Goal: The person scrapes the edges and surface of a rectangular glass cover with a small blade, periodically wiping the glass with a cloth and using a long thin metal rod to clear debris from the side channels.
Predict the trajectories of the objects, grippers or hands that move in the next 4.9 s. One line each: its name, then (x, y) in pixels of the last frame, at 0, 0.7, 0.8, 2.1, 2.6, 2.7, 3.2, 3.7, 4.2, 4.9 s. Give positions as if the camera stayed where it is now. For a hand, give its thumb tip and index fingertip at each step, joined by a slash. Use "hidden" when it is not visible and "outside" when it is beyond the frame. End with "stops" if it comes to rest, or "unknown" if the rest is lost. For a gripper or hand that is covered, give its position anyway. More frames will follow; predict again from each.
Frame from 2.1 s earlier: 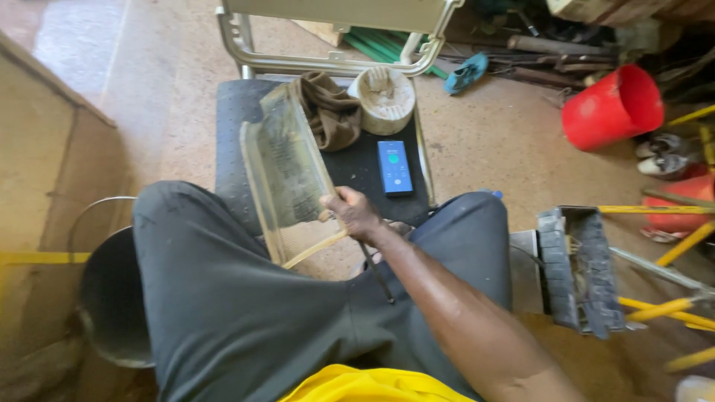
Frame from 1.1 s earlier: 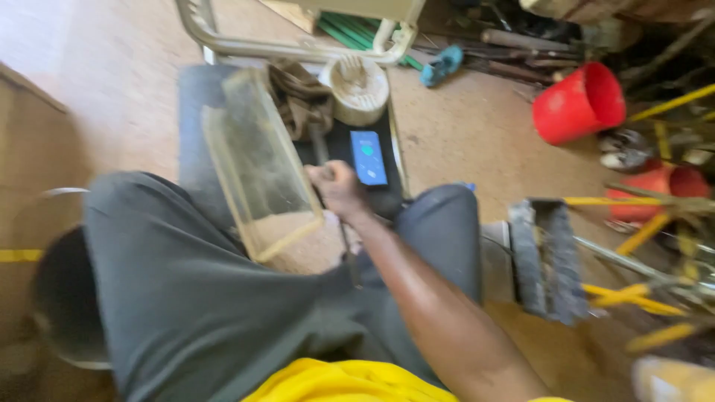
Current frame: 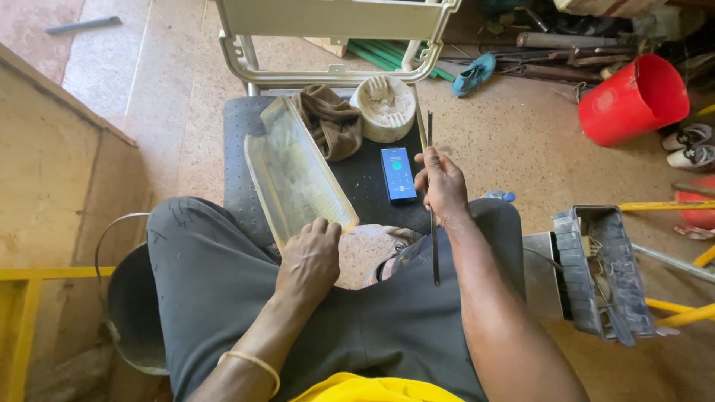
clear rectangular glass cover: (297, 176) (292, 210) (291, 215) (273, 232) stops
long thin metal hacksaw blade: (432, 199) (385, 187) (392, 188) hidden (410, 195) (407, 191) (409, 196) (409, 202) (413, 214) (412, 237)
left hand: (329, 245)/(335, 238) (273, 259)/(273, 253) (278, 271)/(277, 258) (295, 286)/(275, 291) (296, 289)/(276, 298) stops
right hand: (429, 150)/(418, 162) (383, 186)/(368, 177) (385, 184)/(371, 177) (339, 222)/(324, 214) (337, 225)/(320, 217) (335, 224)/(322, 220) (339, 231)/(320, 225) (340, 236)/(321, 232) (337, 243)/(321, 234) (334, 249)/(319, 240)

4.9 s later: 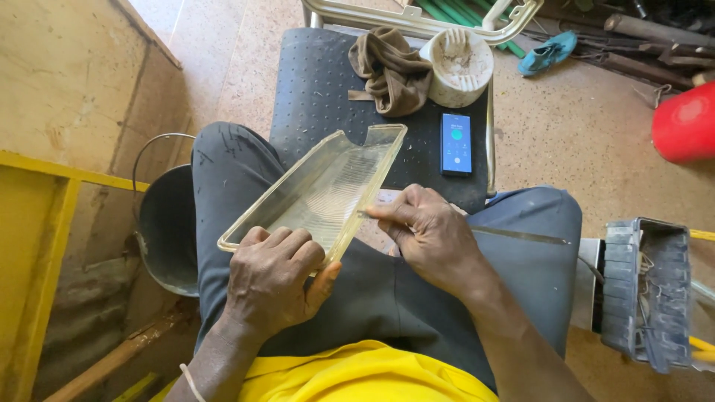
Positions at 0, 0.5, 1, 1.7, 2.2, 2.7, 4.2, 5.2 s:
clear rectangular glass cover: (321, 194) (320, 194) (317, 194) (315, 196) (315, 198) (312, 196) (319, 205) (319, 218)
long thin metal hacksaw blade: (469, 228) (476, 224) (478, 225) (474, 230) (484, 216) (473, 240) (494, 236) (503, 225)
left hand: (339, 260)/(312, 265) (338, 262)/(309, 269) (338, 265)/(315, 266) (340, 265)/(312, 275) (342, 271)/(317, 274) (341, 268)/(316, 274) (341, 264)/(305, 279) (308, 249)/(269, 280)
right hand: (378, 222)/(364, 210) (380, 223)/(365, 210) (382, 224)/(366, 209) (378, 230)/(364, 219) (387, 227)/(367, 214) (377, 244)/(360, 232) (407, 211)/(402, 194) (433, 183)/(417, 181)

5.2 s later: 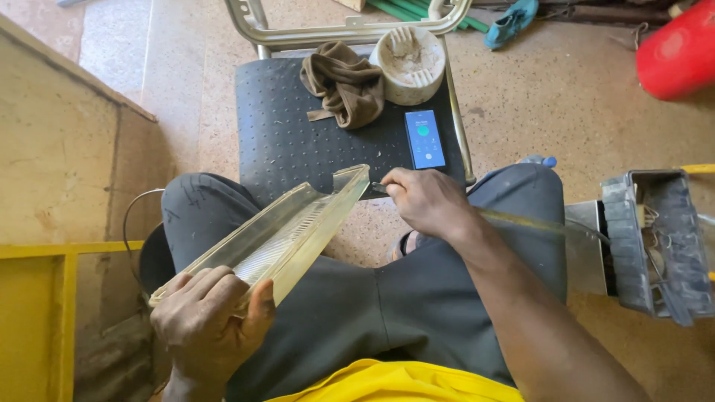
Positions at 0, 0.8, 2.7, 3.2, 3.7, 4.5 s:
long thin metal hacksaw blade: (474, 210) (476, 172) (466, 172) (465, 181) (458, 192) (446, 189)
right hand: (395, 183)/(384, 183) (381, 173)/(375, 169) (385, 139)/(378, 143) (385, 140)/(375, 140) (392, 133)/(378, 139) (373, 135)/(363, 138)

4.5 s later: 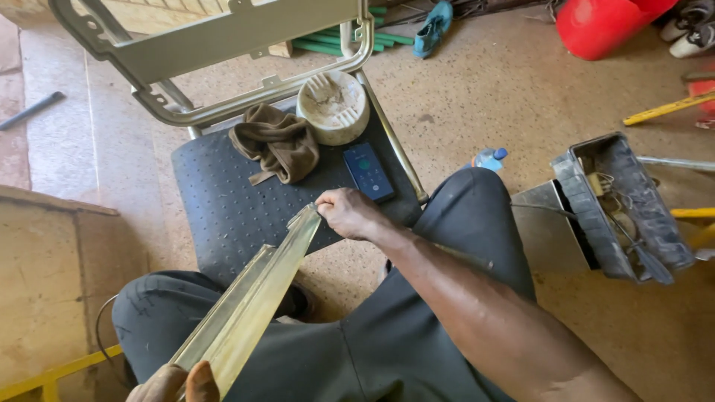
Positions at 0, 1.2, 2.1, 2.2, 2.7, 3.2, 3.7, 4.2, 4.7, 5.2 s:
clear rectangular glass cover: hidden (248, 316) (243, 317) (243, 315) (242, 315) (241, 313) (231, 310) (237, 310) stops
long thin metal hacksaw blade: (407, 236) (414, 186) (406, 174) (405, 169) (404, 170) (405, 174) (405, 169) (412, 178) (420, 186) (413, 206)
right hand: (323, 205)/(317, 207) (330, 204)/(327, 211) (329, 204)/(322, 206) (328, 205)/(321, 207) (329, 206)/(323, 207) (329, 211)/(321, 211) (327, 208)/(318, 214) (321, 223)/(313, 222) (329, 196)/(326, 193) (323, 211)/(330, 200)

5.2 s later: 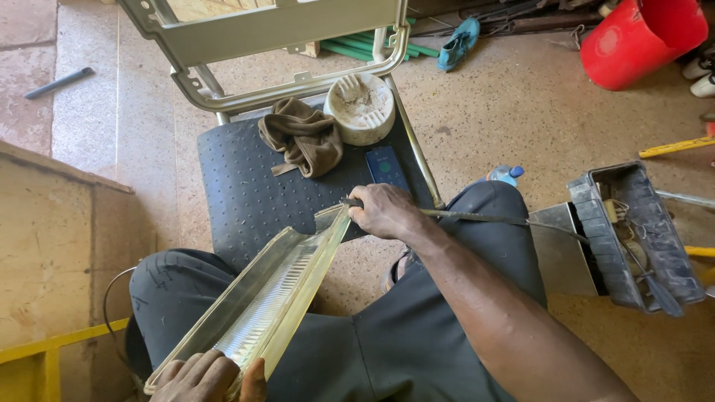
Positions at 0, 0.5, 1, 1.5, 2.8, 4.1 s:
clear rectangular glass cover: (259, 299) (257, 302) (257, 303) (260, 297) (234, 241) (236, 232)
left hand: (264, 355)/(237, 369) (263, 356)/(234, 365) (267, 362)/(239, 379) (270, 360)/(244, 384) (211, 304)/(198, 288) (319, 246)/(296, 243)
right hand: (347, 210)/(353, 200) (349, 203)/(355, 207) (347, 205)/(359, 212) (349, 203)/(354, 212) (345, 214)/(341, 211) (341, 224)/(343, 213)

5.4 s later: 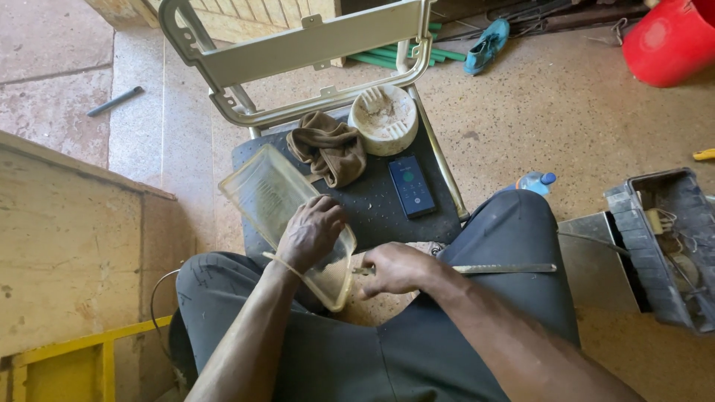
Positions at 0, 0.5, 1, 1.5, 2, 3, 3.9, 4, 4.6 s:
clear rectangular glass cover: (288, 221) (299, 218) (312, 227) (312, 227) (285, 205) (275, 209) stops
long thin metal hacksaw blade: (456, 269) (476, 250) (494, 271) (432, 267) (396, 266) (362, 250) (375, 215) (377, 210) (365, 244)
left hand: (343, 221)/(344, 221) (349, 235)/(351, 216) unknown
right hand: (362, 295)/(368, 276) (394, 236)/(396, 250) (423, 246)/(405, 243) (395, 245)/(385, 246) (363, 251)/(358, 251) (344, 241)/(345, 241) (356, 209)/(357, 218) (361, 202)/(361, 211) (351, 236)/(346, 244)

